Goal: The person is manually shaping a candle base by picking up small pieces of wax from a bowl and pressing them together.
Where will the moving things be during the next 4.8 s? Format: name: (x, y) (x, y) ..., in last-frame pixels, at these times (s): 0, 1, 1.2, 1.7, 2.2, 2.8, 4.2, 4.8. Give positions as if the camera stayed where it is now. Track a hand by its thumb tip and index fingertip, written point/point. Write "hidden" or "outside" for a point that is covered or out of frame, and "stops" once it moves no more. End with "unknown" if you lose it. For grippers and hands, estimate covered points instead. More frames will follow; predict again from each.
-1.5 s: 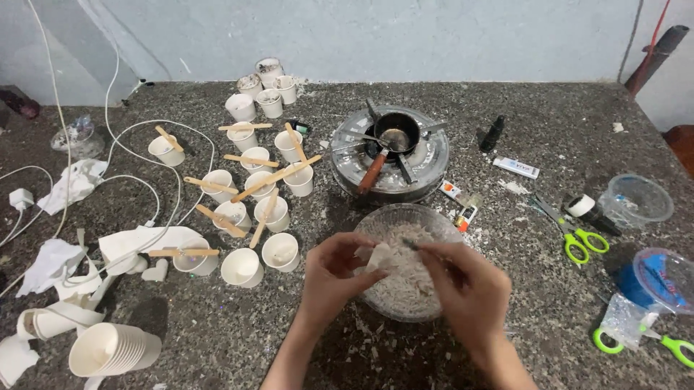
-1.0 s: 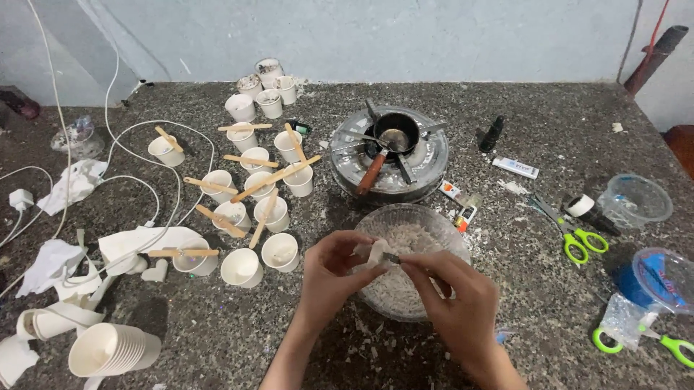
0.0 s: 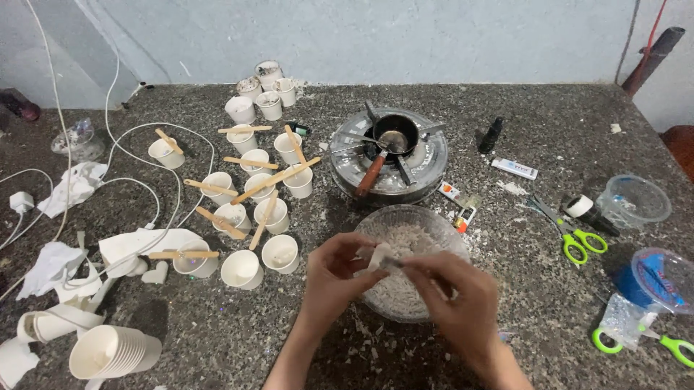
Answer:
right hand: (407, 272)/(403, 263) (403, 269)/(401, 259) (393, 278)/(389, 266) (394, 279)/(390, 268) (396, 276)/(393, 266) (392, 278)/(390, 267) (395, 274)/(393, 265) (404, 266)/(400, 255)

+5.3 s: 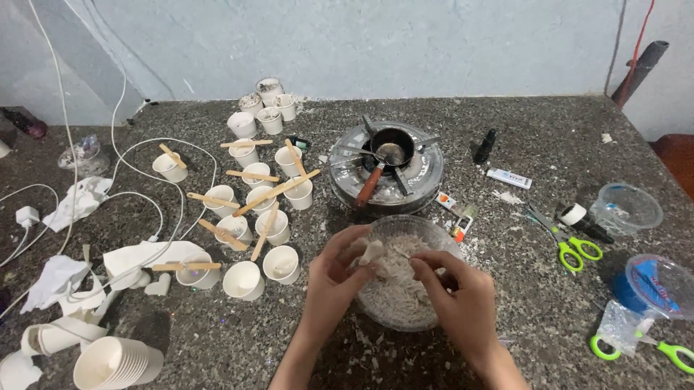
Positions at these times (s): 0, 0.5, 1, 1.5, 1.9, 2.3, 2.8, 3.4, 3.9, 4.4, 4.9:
small metal blade tool: (414, 259) (409, 261) (397, 268) (391, 279) (392, 274) (397, 266) (399, 266) (397, 261) (395, 272) (394, 270) (390, 274)
left hand: (378, 267)/(370, 231) (375, 265)/(362, 218) (382, 279)/(377, 245) (376, 279)/(366, 243) (380, 282)/(374, 248) (382, 283)/(377, 246) (373, 276)/(365, 242) (380, 271)/(378, 249) (385, 280)/(380, 239) (386, 282)/(381, 243) (381, 278)/(377, 239)
right hand: (415, 266)/(412, 257) (413, 268)/(411, 264) (402, 277)/(402, 266) (398, 286)/(393, 276) (397, 281)/(397, 270) (402, 273)/(403, 267) (408, 276)/(404, 266) (410, 274)/(406, 267) (401, 280)/(398, 275) (399, 277)/(398, 271) (399, 281)/(396, 277)

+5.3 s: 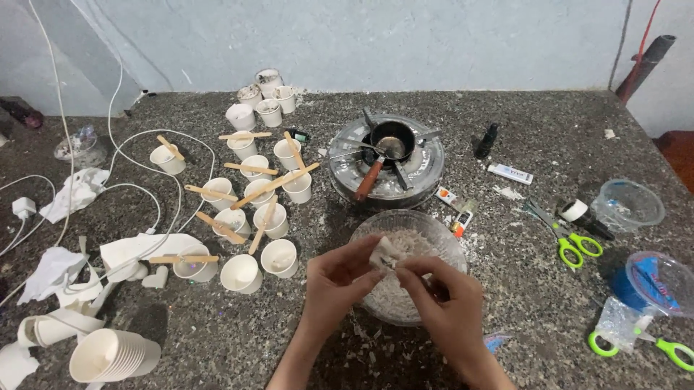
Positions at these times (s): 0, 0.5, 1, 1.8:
left hand: (383, 276)/(377, 236) (376, 268)/(372, 232) (385, 278)/(377, 235) (382, 284)/(379, 253)

